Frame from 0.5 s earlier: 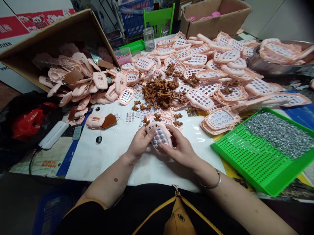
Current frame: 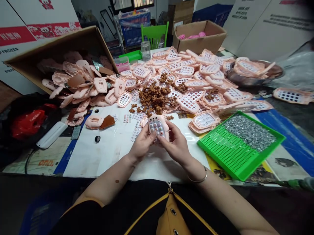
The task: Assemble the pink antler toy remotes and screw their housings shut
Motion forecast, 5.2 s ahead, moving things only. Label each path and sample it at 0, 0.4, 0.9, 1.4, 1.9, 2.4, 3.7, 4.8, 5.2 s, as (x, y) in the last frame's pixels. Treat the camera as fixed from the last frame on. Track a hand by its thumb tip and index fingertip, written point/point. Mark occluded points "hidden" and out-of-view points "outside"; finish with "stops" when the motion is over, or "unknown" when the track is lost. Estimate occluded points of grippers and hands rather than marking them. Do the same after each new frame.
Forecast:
pink toy remote with brown antlers: (158, 129) (169, 146) (173, 152) (187, 165) (190, 168) (193, 170) (197, 174) (224, 175) (229, 171)
grey electric screwdriver: hidden hidden hidden outside outside outside (299, 219) hidden hidden
left hand: (157, 129)/(155, 120) (175, 140)/(169, 135) (183, 147)/(180, 140) (194, 167)/(193, 159) (200, 171)/(197, 161) (203, 172)/(199, 162) (211, 176)/(206, 169) (220, 185)/(234, 182) (230, 183)/(238, 176)
right hand: (159, 137)/(163, 121) (169, 154)/(173, 138) (171, 162)/(172, 145) outside outside outside/(305, 148) (248, 194)/(243, 184) outside outside

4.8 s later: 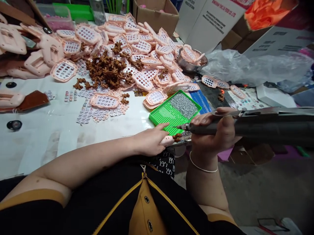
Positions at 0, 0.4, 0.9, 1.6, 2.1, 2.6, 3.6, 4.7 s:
pink toy remote with brown antlers: (166, 140) (169, 137) (160, 132) stops
grey electric screwdriver: (250, 127) (256, 128) (258, 154) (247, 147) (247, 147) (249, 148) (247, 145) (242, 154)
left hand: (163, 148)/(171, 144) (169, 145)/(175, 139) (169, 129)/(167, 126) (167, 133)/(163, 127) (168, 134)/(164, 125) (168, 132)/(164, 124) stops
right hand: (223, 117)/(218, 112) (239, 118)/(229, 113) (258, 156)/(249, 137) (212, 142)/(209, 136) (226, 149)/(219, 137) (229, 150)/(223, 140) (230, 143)/(224, 129) (213, 146)/(211, 139)

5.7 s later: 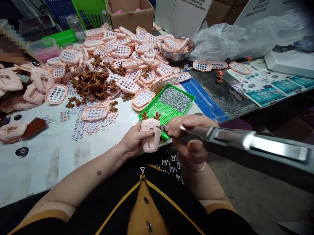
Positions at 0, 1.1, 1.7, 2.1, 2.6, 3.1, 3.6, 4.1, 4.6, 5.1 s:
pink toy remote with brown antlers: (151, 134) (148, 132) (157, 138) (153, 130) (148, 123) (147, 123) (145, 119) (143, 130) (147, 128) (148, 127)
grey electric screwdriver: hidden (253, 125) (249, 115) (249, 132) (217, 157) (217, 155) (232, 142) (177, 94) (188, 87) (205, 90)
left hand: (157, 132)/(155, 124) (153, 137)/(154, 124) (157, 146)/(170, 133) (159, 136)/(158, 126) (149, 112)/(147, 111) (149, 114)/(147, 113) (145, 109)/(143, 107) (145, 135)/(150, 126) (149, 133)/(157, 122) (151, 132)/(155, 122)

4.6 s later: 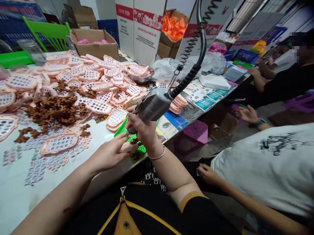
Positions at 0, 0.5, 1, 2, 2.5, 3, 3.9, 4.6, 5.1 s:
pink toy remote with brown antlers: (126, 147) (127, 145) (107, 139) (111, 145) (109, 144) (95, 172) (98, 172) stops
grey electric screwdriver: (151, 108) (163, 110) (187, 126) (166, 151) (169, 142) (164, 123) (176, 119) (169, 132) (169, 132)
stack of pink keypad housings: (178, 102) (178, 102) (178, 102) (178, 102) (178, 102) (178, 102) (178, 102) (176, 103) (171, 105)
left hand: (129, 151)/(135, 138) (130, 151)/(133, 138) (114, 132)/(116, 131) (115, 132)/(117, 133) (112, 134)/(115, 132) (109, 149)/(106, 145) (135, 138)/(134, 136) (167, 105)/(165, 107) unknown
right hand: (127, 114)/(130, 118) (140, 115)/(139, 111) (175, 125)/(167, 121) (140, 159)/(140, 153) (164, 143)/(156, 132) (143, 126)/(146, 121) (184, 132)/(165, 120) (183, 98)/(186, 96) (177, 100)/(179, 101)

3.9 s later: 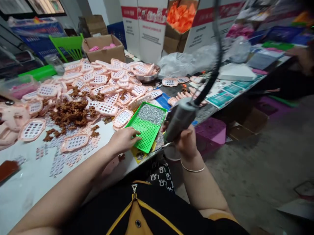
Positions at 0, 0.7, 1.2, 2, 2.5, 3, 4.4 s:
grey electric screwdriver: (180, 119) (171, 132) stops
stack of pink keypad housings: (180, 99) (182, 102) (179, 104) (178, 101) (167, 93) (111, 113) (115, 124)
left hand: (141, 138)/(141, 135) (174, 103)/(173, 106) unknown
right hand: (188, 134)/(169, 120) (194, 94)/(198, 92) (187, 97)/(190, 98) (186, 102)/(183, 101) (171, 93)/(170, 92) (118, 116)/(118, 107) (120, 126)/(122, 120)

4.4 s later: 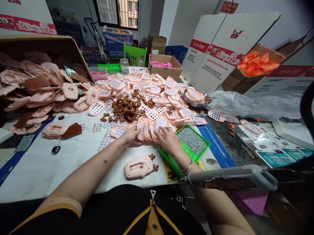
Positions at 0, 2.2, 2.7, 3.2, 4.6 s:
pink toy remote with brown antlers: (139, 168) (136, 154) (141, 157) (150, 164) (141, 158)
grey electric screwdriver: (228, 179) (228, 179) (228, 179) (257, 176) (237, 178)
left hand: (144, 129)/(144, 130) (140, 149)/(139, 140) (138, 147)/(145, 147) (151, 159)/(154, 156) (134, 137)/(144, 145)
right hand: (155, 132)/(157, 128) (143, 158)/(147, 142) (179, 175)/(179, 157) (239, 182)/(233, 162) (159, 184)/(160, 161)

